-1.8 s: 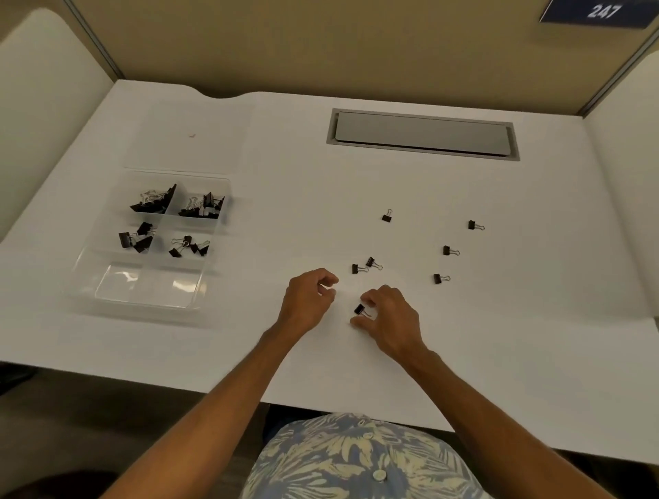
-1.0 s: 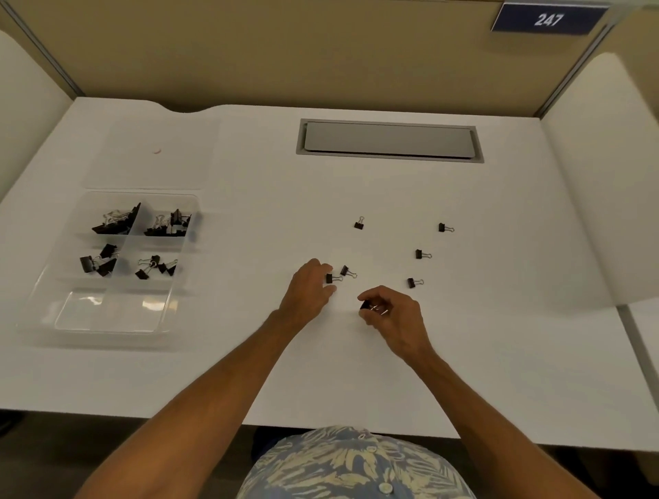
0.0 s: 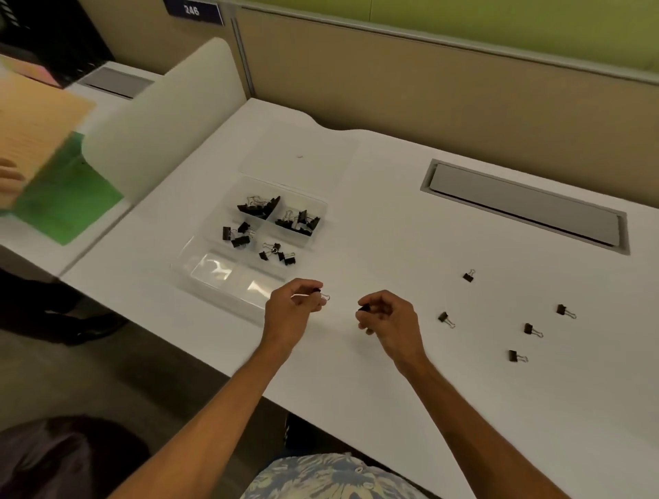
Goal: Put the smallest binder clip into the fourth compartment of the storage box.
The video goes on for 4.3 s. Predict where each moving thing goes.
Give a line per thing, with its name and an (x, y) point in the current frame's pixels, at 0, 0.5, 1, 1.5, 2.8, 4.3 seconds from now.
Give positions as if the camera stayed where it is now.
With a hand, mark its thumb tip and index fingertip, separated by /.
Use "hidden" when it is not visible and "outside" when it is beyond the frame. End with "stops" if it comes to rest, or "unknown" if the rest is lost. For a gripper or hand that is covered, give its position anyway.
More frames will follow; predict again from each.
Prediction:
small black binder clip: (366, 308) (279, 276) (265, 293) stops
small black binder clip: (319, 294) (248, 275) (258, 284) hidden (259, 284) (259, 284)
small black binder clip: (515, 356) (515, 356) (515, 356) (515, 356) (515, 357) (497, 346)
left hand: (318, 296)/(322, 286) (250, 278)/(253, 268) (253, 281)/(259, 274) (284, 261)/(292, 255) (454, 324)/(457, 320) (451, 333)/(450, 325)
right hand: (360, 317)/(361, 308) (271, 284)/(275, 274) (270, 286)/(264, 283) (325, 275)/(318, 270) (520, 368)/(520, 348) (508, 350)/(502, 345)

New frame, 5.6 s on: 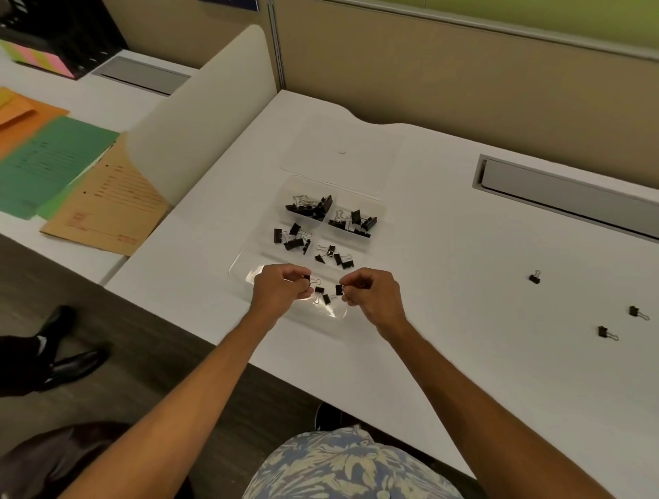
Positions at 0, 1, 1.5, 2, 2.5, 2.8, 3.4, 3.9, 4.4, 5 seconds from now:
small black binder clip: (308, 279) (313, 291) (315, 297) stops
small black binder clip: (605, 332) (605, 332) (605, 332) (605, 332) (607, 333) (610, 337) (620, 335) (619, 337) (580, 325) (440, 291)
small black binder clip: (534, 278) (534, 278) (534, 278) (534, 278) (534, 278) (534, 278) (534, 278) (533, 276) (521, 299) (398, 266)
left hand: (305, 285)/(308, 274) (375, 272)/(378, 269) (495, 300)/(500, 298) (546, 315)/(550, 313) (552, 322)/(559, 321) (546, 318)/(551, 316) (560, 293)/(531, 261) (539, 279)/(534, 273) (522, 300)/(531, 295) (398, 270)/(407, 260)
right hand: (349, 293)/(344, 284) (417, 291)/(407, 287) (546, 332)/(539, 325) (620, 352)/(616, 343) (606, 342)/(610, 325) (612, 343)/(614, 335) (617, 340)/(622, 331) (616, 343)/(620, 333) (585, 336)/(577, 322) (448, 293)/(446, 286)

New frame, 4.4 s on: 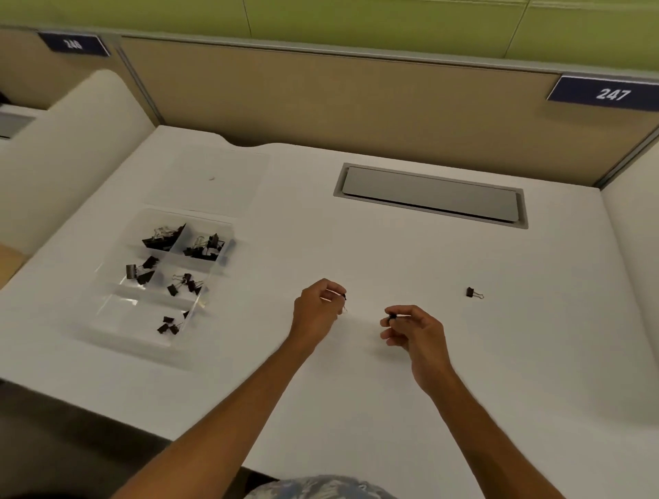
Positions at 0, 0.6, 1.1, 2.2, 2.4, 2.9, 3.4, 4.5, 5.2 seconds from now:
small black binder clip: (393, 316) (254, 305) (188, 301) hidden hidden hidden hidden hidden hidden
small black binder clip: (343, 299) (220, 286) (149, 288) hidden hidden hidden hidden hidden hidden
small black binder clip: (473, 293) (473, 293) (473, 293) (473, 293) (473, 293) (473, 293) (473, 293) (471, 297) (382, 315)
left hand: (338, 301)/(344, 295) (211, 291)/(220, 280) (134, 289)/(143, 281) (147, 296)/(161, 290) (160, 289)/(175, 281) (243, 305)/(253, 299) (354, 314)/(361, 307) (422, 310)/(410, 278) (350, 313)/(340, 286)
right hand: (394, 326)/(387, 314) (258, 307)/(258, 300) (180, 302)/(187, 300) (180, 304)/(175, 299) (204, 302)/(199, 297) (288, 319)/(281, 314) (417, 337)/(407, 331) (472, 299)/(474, 296) (387, 321)/(377, 313)

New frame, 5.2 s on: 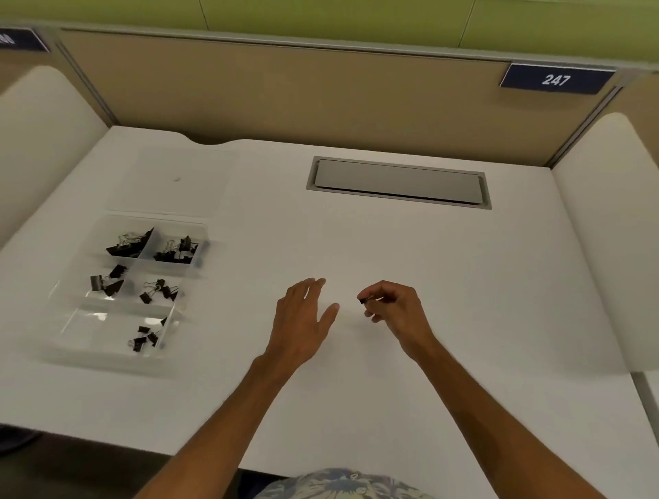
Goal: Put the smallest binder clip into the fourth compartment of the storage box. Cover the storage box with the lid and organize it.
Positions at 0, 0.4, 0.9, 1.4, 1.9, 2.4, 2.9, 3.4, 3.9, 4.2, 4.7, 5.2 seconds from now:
small black binder clip: (366, 300) (257, 300) (157, 313) hidden hidden hidden hidden hidden hidden hidden hidden hidden
clear plastic lid: (176, 180) (176, 180) (176, 180) (176, 180) (176, 180) (176, 180) (176, 180) (176, 180) (176, 180) (174, 185) (133, 142) (79, 161)
left hand: (334, 301)/(321, 276) (226, 295)/(219, 272) (119, 305)/(120, 283) (87, 312)/(86, 288) (93, 308)/(91, 285) (97, 301)/(96, 278) (75, 238)/(83, 222) (88, 199)/(93, 187) (106, 192)/(105, 187) (98, 201)/(104, 193) (30, 179)/(25, 158) outside
right hand: (370, 306)/(360, 298) (255, 307)/(253, 304) (157, 310)/(157, 311) (151, 322)/(143, 327) (149, 295)/(149, 294) (175, 284)/(169, 282) (172, 231)/(166, 230) (193, 201)/(198, 199) (204, 199)/(214, 196) (206, 200)/(207, 197) (181, 185)/(189, 185) (117, 139)/(113, 165)

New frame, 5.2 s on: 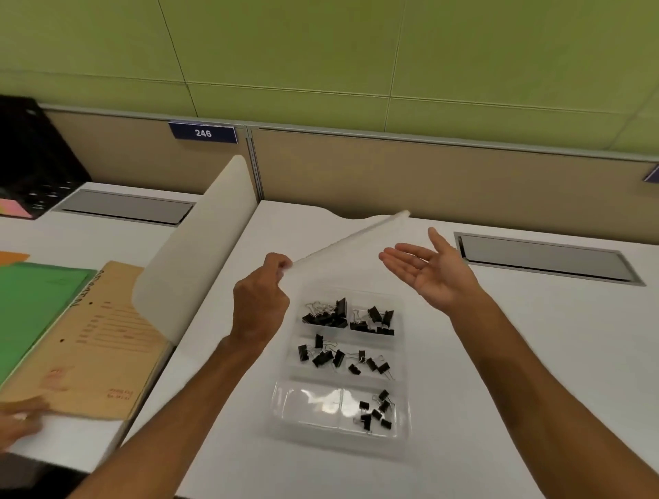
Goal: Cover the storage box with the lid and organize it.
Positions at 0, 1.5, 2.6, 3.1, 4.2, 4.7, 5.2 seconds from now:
clear plastic lid: (345, 243) (347, 348) stops
left hand: (271, 276)/(283, 265) (278, 377)/(278, 371) (279, 379)/(269, 360) (332, 389)/(318, 345) (330, 342)/(321, 306) (331, 339)/(323, 306) (337, 314)/(330, 284)
right hand: (425, 231)/(395, 249) (406, 388)/(410, 374) (400, 392)/(414, 369) (352, 385)/(377, 353) (365, 341)/(384, 312) (362, 337)/(381, 311) (355, 314)/(370, 288)

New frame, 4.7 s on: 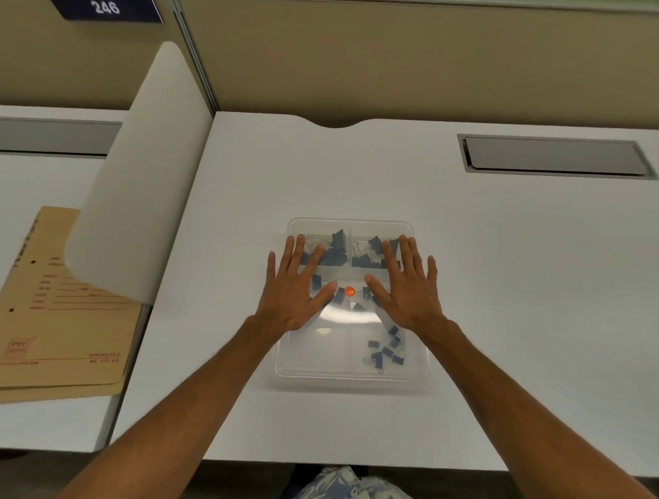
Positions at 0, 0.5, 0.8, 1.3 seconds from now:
left hand: (335, 284)/(319, 244) (338, 252)/(324, 216) (338, 251)/(324, 215) (328, 275)/(311, 235)
right hand: (370, 276)/(387, 242) (359, 249)/(372, 215) (357, 248)/(370, 216) (369, 270)/(383, 235)

